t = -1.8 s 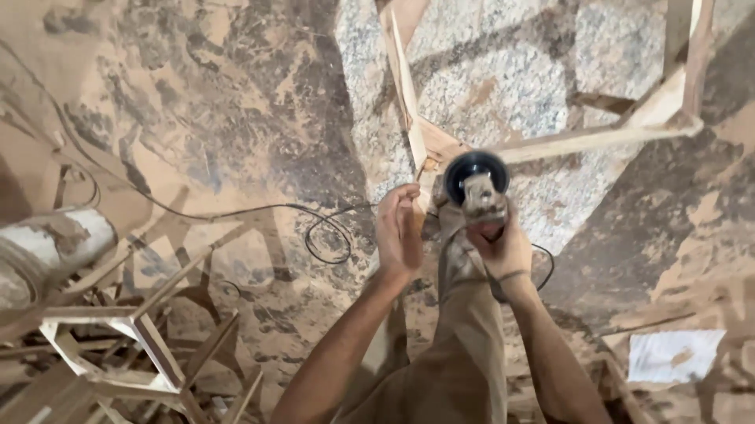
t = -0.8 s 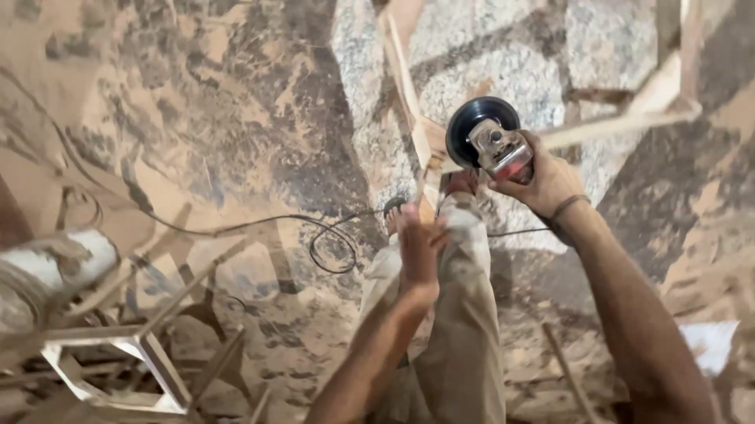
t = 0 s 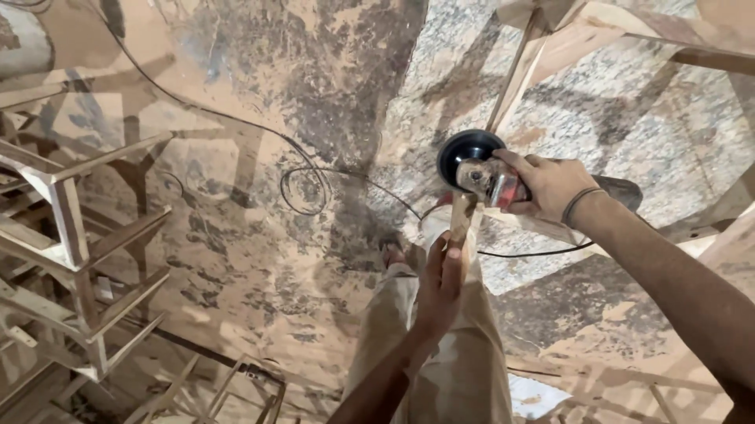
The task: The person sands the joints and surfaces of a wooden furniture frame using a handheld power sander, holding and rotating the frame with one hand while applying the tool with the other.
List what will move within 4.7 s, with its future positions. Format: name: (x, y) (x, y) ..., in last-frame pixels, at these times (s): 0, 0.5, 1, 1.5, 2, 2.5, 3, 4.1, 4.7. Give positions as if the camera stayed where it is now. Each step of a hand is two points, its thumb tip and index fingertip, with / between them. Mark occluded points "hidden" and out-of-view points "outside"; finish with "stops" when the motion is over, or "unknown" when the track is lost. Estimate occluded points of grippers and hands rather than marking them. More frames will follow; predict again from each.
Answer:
handheld power sander with black disc: (510, 184) (526, 260) (489, 295) (494, 250) (546, 227) (622, 21) (627, 48) (580, 70) (623, 67)
wooden chair frame: (619, 147) (617, 168) (622, 177) (638, 168) (667, 140) outside outside outside outside
left hand: (452, 250)/(452, 233) (394, 253)/(427, 242) (377, 254)/(423, 247) (372, 252)/(414, 243) (387, 239)/(420, 230) (559, 1)/outside outside outside outside
right hand: (504, 212)/(500, 151) (526, 261)/(513, 245) (488, 309)/(485, 299) (491, 257)/(488, 237) (538, 225)/(548, 217) (593, 58)/(652, 5) (604, 79)/(659, 28) (554, 92)/(613, 66) (586, 86)/(653, 63)

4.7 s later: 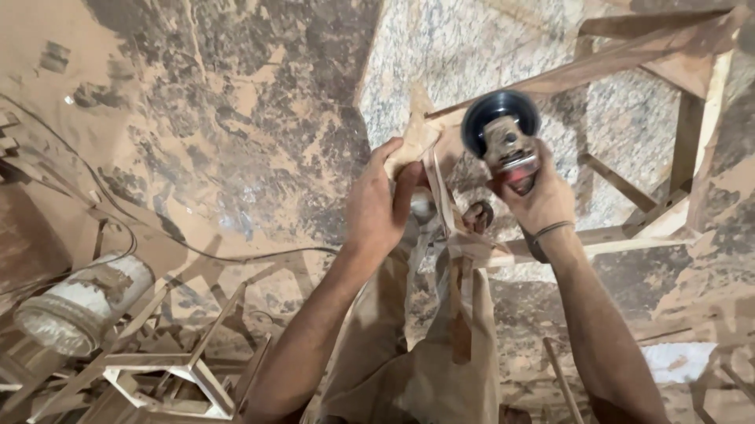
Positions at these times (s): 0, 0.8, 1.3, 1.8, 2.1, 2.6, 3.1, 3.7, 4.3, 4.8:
handheld power sander with black disc: (511, 155) (532, 145) (715, 131) (723, 187) (678, 138) (663, 164) (687, 154) (685, 131) (673, 134) (662, 161)
wooden chair frame: (566, 165) (607, 172) (638, 181) (612, 194) stops
left hand: (418, 165)/(394, 142) (427, 174)/(412, 149) (440, 188)/(428, 164) (551, 258)/(520, 217) (655, 238)/(635, 192) (634, 224)/(625, 217) (625, 221)/(616, 196) (631, 228)/(626, 185) (629, 232)/(628, 197) (617, 237)/(614, 216)
right hand: (490, 187)/(534, 138) (513, 178)/(564, 133) (676, 151)/(745, 120) (693, 187)/(729, 184) (647, 153)/(703, 141) (645, 179)/(704, 163) (664, 166)/(718, 163) (656, 156)/(711, 137) (654, 162)/(715, 137) (650, 171)/(706, 154)

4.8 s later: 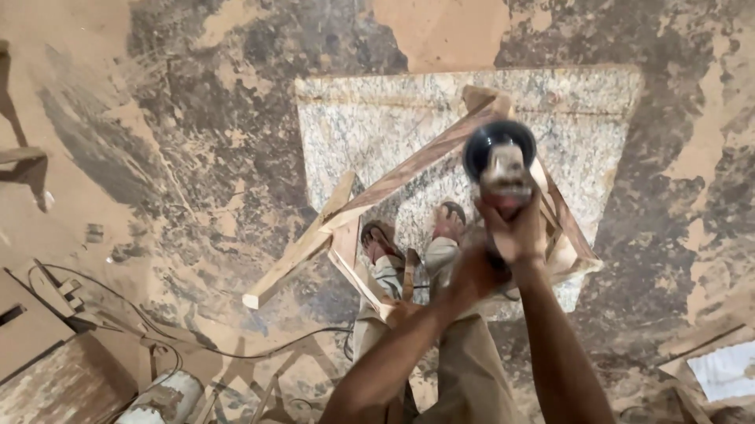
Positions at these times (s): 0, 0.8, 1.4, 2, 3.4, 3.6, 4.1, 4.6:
handheld power sander with black disc: (505, 183) (513, 172) (464, 151) (546, 283) (529, 306) (497, 311) (537, 280) (503, 303)
left hand: (517, 259)/(509, 240) (495, 231)/(509, 220) (468, 229)/(468, 212) (520, 347)/(511, 307) (487, 379)/(489, 321) (482, 384)/(483, 332) (543, 356)/(530, 324) (518, 377)/(515, 353)
right hand: (480, 198)/(526, 167) (489, 196)/(538, 162) (445, 180)/(503, 151) (523, 290)/(569, 288) (509, 315)/(555, 312) (490, 328)/(535, 313) (529, 308)/(577, 273) (503, 330)/(540, 298)

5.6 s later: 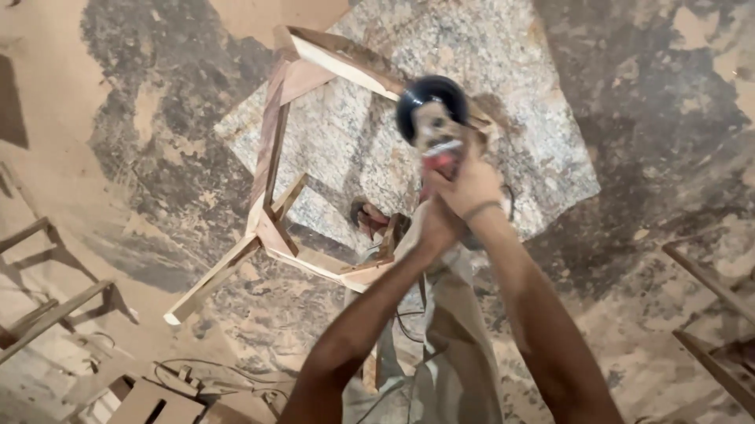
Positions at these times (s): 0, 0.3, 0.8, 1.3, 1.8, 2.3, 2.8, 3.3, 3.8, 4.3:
handheld power sander with black disc: (440, 144) (473, 163) (518, 194) (410, 90) (370, 151) (343, 242) (345, 275) (359, 312) (339, 292) (505, 340)
left hand: (479, 207)/(465, 176) (501, 236)/(487, 202) (512, 266)/(488, 225) (447, 165)/(416, 132) (451, 169)/(425, 154) (416, 248)/(391, 233) (425, 293)/(418, 284) (432, 313)/(420, 298) (371, 356)/(337, 328) (336, 404)/(332, 391)
right hand: (430, 176)/(473, 124) (456, 193)/(499, 149) (489, 210)/(524, 191) (390, 117)/(431, 72) (374, 171)/(377, 116) (344, 270)/(339, 219) (334, 320)/(326, 274) (351, 348)/(336, 301) (348, 310)/(356, 283) (494, 364)/(506, 324)

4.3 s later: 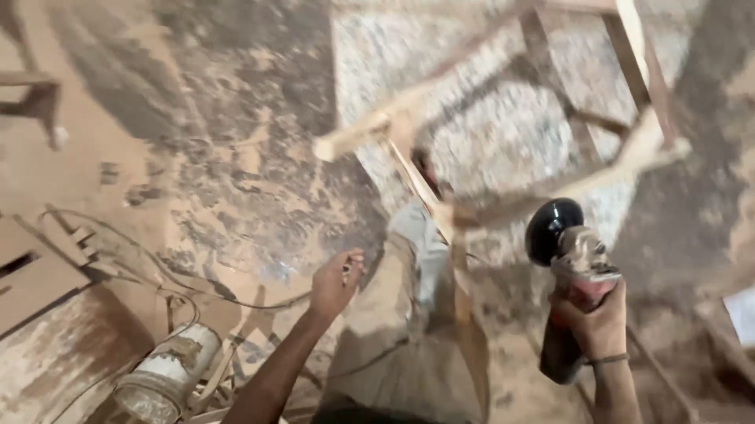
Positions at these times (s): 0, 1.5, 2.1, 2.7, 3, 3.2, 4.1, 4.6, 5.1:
handheld power sander with black disc: (578, 280) (374, 1) (395, 19) outside (413, 24) (416, 115) (547, 329) (563, 292) (585, 302)
wooden chair frame: (519, 124) outside outside outside outside outside outside (592, 3) outside
left hand: (361, 265)/(361, 252) outside outside outside outside outside (619, 49)/outside outside outside
right hand: (553, 296)/(586, 267) (354, 16)/outside (381, 33)/(420, 2) (404, 1)/outside (404, 25)/outside (405, 116)/(427, 91) (539, 310)/(550, 308) (553, 280)/(571, 280) (567, 291)/(588, 291)

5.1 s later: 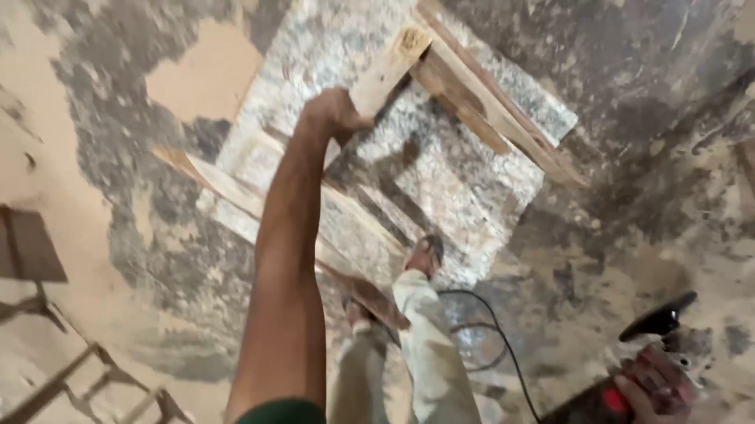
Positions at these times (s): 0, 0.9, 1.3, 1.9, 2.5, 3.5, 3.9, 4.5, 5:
handheld power sander with black disc: (649, 379) (485, 279) (354, 234) (335, 276) (380, 263) (443, 208) (421, 228) (416, 216) (375, 229)
wooden chair frame: (360, 159) (324, 241) stops
left hand: (365, 133)/(345, 125) (385, 270)/(371, 235) (369, 275)/(402, 261) (359, 298)/(376, 281) (401, 296)/(411, 282) (448, 261)/(466, 254) (440, 274)/(454, 259) (422, 268)/(438, 258) (410, 243)/(420, 234)
right hand: (618, 380)/(641, 360) (461, 292)/(475, 264) (336, 279)/(352, 228) (310, 312)/(310, 272) (346, 304)/(363, 263) (421, 246)/(449, 216) (406, 266)/(437, 209) (392, 249)/(431, 204) (375, 272)/(404, 216)

